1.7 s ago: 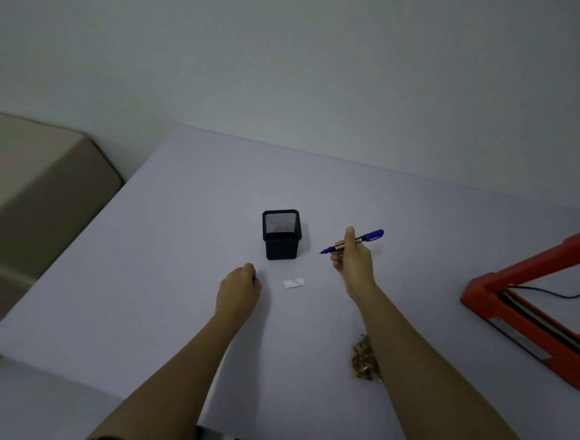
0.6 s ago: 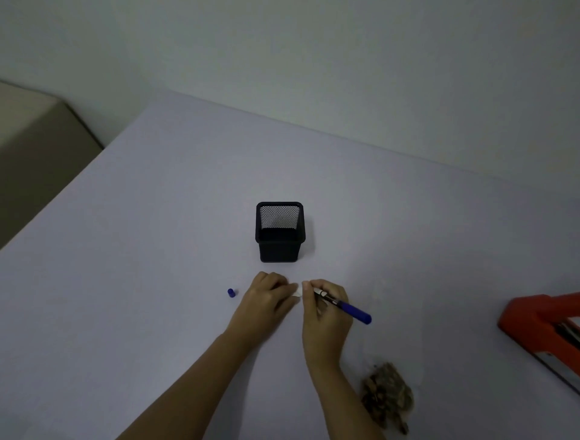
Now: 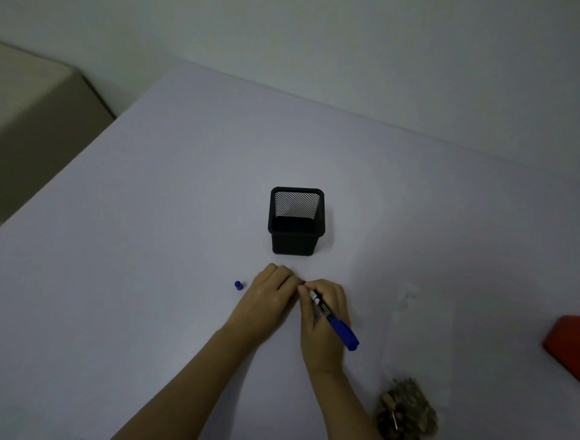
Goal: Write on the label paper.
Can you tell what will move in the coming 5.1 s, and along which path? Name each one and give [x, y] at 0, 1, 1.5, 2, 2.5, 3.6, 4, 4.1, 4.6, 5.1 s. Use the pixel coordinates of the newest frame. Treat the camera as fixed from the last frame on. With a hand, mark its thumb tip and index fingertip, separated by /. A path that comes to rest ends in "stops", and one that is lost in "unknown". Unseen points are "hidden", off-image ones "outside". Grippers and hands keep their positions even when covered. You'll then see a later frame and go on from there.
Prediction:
left hand: [302, 293]/[300, 285] [287, 293]/[288, 283] [287, 294]/[289, 284] stops
right hand: [305, 289]/[307, 284] [304, 291]/[301, 293] [298, 291]/[298, 294] [295, 292]/[297, 291] [294, 295]/[296, 294] [296, 293]/[297, 293] [300, 292]/[302, 292] [300, 291]/[303, 292] [294, 291]/[294, 293] [295, 294]/[295, 294]

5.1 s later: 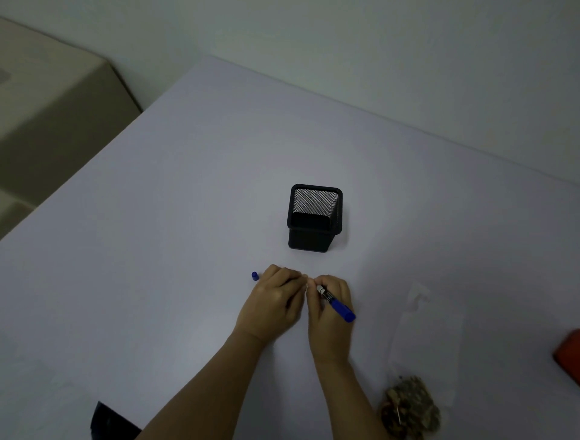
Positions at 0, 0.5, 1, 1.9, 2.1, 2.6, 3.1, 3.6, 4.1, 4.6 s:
blue marker pen: [333, 300] [331, 300] [332, 300] [326, 299] [326, 299] [327, 300] [332, 299] [333, 299] [340, 294] [386, 295]
right hand: [310, 284]/[310, 285] [309, 285]/[309, 285] [309, 284]/[309, 285] [307, 285]/[308, 285] [308, 285]/[309, 284] [308, 281]/[310, 283] [314, 280]/[312, 285] [309, 282]/[312, 285] [317, 280]/[316, 284] [377, 284]/[356, 280]

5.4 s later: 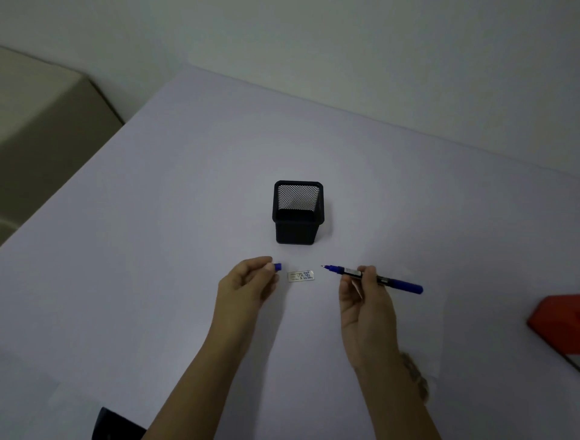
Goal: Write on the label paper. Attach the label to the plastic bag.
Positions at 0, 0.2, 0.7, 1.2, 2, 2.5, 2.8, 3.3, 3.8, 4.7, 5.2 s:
blue marker pen: [373, 279] [367, 277] [355, 271] [350, 269] [303, 200] stops
small blue pen cap: [276, 267] [297, 265] [309, 265] [305, 268] hidden hidden hidden hidden hidden hidden hidden
left hand: [269, 267]/[272, 258] [286, 266]/[293, 257] [301, 262]/[308, 257] [296, 259]/[309, 266] [277, 207]/[274, 191] [272, 205]/[259, 183] [280, 271]/[277, 257] [291, 280]/[289, 272] [292, 279]/[292, 262] [295, 276]/[292, 269] [292, 283]/[293, 268]
right hand: [367, 267]/[358, 265] [360, 266]/[353, 264] [341, 262]/[333, 261] [329, 264]/[323, 264] [305, 190]/[305, 169] [329, 187]/[343, 165] [328, 268]/[331, 251] [308, 283]/[314, 271] [307, 278]/[310, 276] [309, 284]/[309, 271] [309, 283]/[308, 270]

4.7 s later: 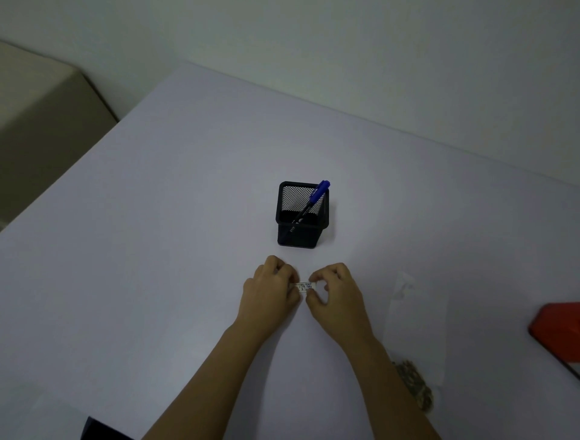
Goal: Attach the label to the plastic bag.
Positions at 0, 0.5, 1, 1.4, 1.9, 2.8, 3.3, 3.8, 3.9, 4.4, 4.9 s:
left hand: [297, 282]/[293, 274] [294, 289]/[294, 273] [295, 294]/[296, 289] [291, 304]/[295, 284] [286, 284]/[287, 263] unknown
right hand: [310, 290]/[311, 276] [311, 289]/[310, 275] [309, 294]/[308, 280] [308, 290]/[318, 271] [315, 275]/[316, 278] unknown

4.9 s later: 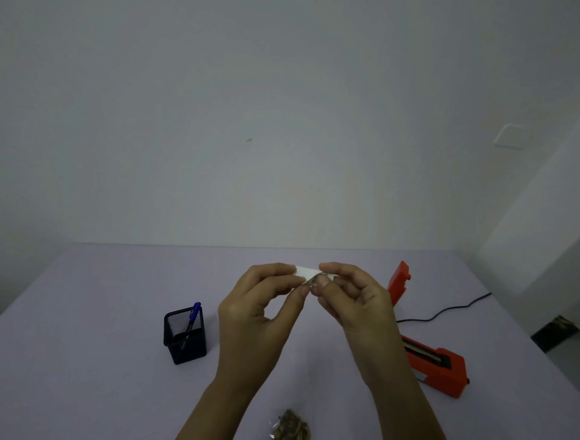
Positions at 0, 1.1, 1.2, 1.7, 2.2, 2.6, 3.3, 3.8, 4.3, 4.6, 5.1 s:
small white label sticker: [313, 281] [157, 375] [154, 381] [239, 359] [294, 375] [295, 377] [294, 378] [289, 378] stops
white label backing paper: [308, 273] [197, 391] [193, 399] stops
left hand: [304, 285]/[306, 274] [140, 385]/[148, 380] [138, 389]/[147, 384] [230, 362]/[236, 361] [283, 372]/[286, 375] [285, 373]/[285, 379] [285, 376]/[280, 377] [276, 385]/[274, 374] [273, 392]/[277, 376] [274, 389]/[277, 373] [274, 388]/[281, 373]
right hand: [321, 279]/[318, 267] [204, 386]/[203, 386] [202, 391]/[202, 389] [267, 350]/[258, 356] [301, 374]/[300, 372] [303, 375]/[302, 366] [300, 376]/[299, 370] [307, 387]/[304, 373] [310, 390]/[300, 371] stops

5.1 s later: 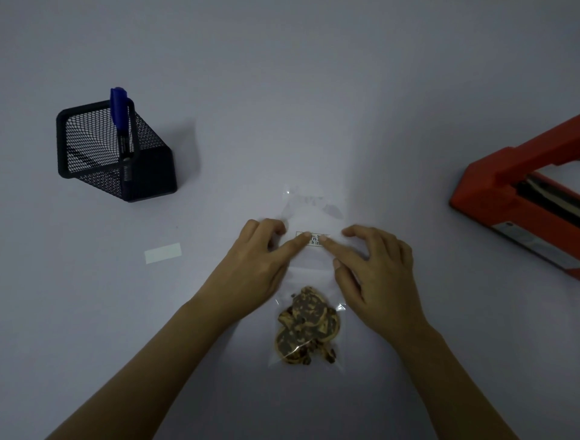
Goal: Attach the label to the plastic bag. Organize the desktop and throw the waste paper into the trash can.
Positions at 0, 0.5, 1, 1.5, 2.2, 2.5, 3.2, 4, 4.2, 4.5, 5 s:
blue marker pen: [123, 134] [123, 134] [123, 134] [123, 134] [123, 134] [123, 134] [123, 134] [129, 114] [150, 43] outside outside
small white label sticker: [312, 239] [312, 239] [312, 239] [312, 239] [316, 69] [314, 14] [314, 20] stops
clear plastic bag of dried herbs: [309, 286] [309, 286] [309, 286] [307, 291] [311, 121] [312, 65] [313, 50] [310, 54] stops
black mesh pen holder: [117, 151] [117, 151] [117, 151] [117, 151] [117, 151] [117, 151] [117, 151] [130, 138] [153, 71] [229, 14] outside
left hand: [285, 250]/[299, 227] [284, 249]/[293, 224] [285, 252]/[300, 231] [287, 292]/[272, 250] [293, 102]/[271, 68] [299, 52]/[279, 33] [271, 35]/[254, 19] [135, 99]/[46, 66] [166, 28]/[105, 1] outside outside
right hand: [343, 259]/[329, 229] [342, 257]/[331, 227] [342, 260]/[328, 228] [336, 315]/[366, 265] [309, 128]/[348, 78] [308, 63]/[343, 49] [311, 47]/[331, 17] [190, 120]/[218, 109] [221, 121]/[242, 94] [249, 126]/[268, 97] [259, 136]/[277, 115]

